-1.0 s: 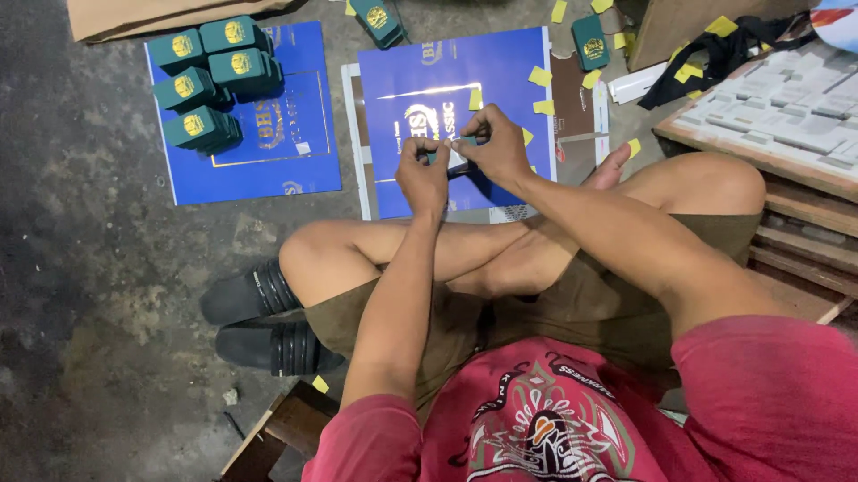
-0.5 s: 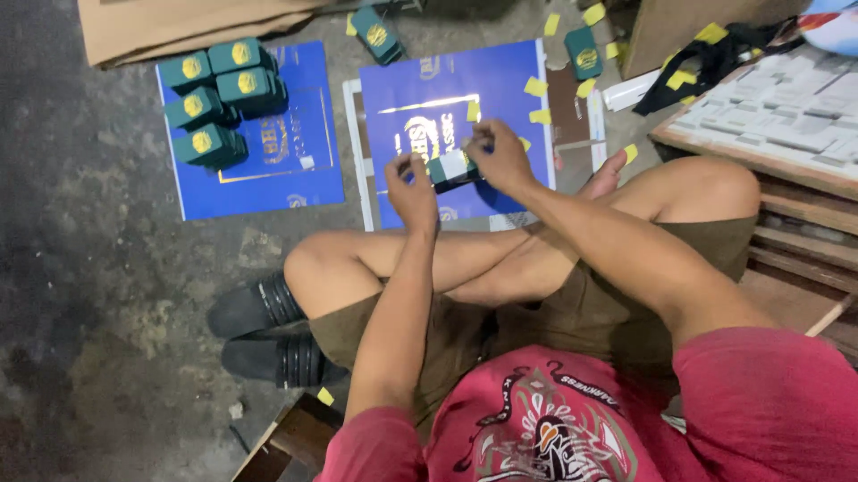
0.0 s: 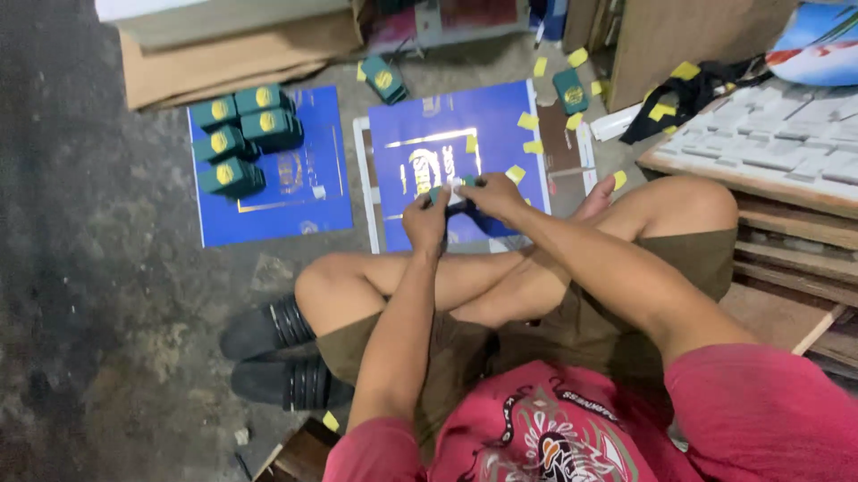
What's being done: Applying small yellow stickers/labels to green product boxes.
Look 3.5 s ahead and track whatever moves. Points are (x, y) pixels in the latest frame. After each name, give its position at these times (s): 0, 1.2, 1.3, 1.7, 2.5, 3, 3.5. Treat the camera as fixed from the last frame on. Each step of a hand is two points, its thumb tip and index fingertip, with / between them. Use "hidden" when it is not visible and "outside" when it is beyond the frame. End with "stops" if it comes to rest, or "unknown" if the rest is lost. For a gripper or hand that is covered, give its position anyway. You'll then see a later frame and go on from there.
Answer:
green box bundle with white band: (452, 194) outside outside outside hidden hidden hidden
left hand: (447, 185)/(434, 203) (409, 157)/(401, 150) (410, 157)/(402, 150) (417, 158)/(410, 152) (416, 164)/(415, 166) stops
right hand: (456, 187)/(469, 191) outside outside outside (634, 125)/(618, 109) (625, 126)/(617, 117) (644, 120)/(624, 111)

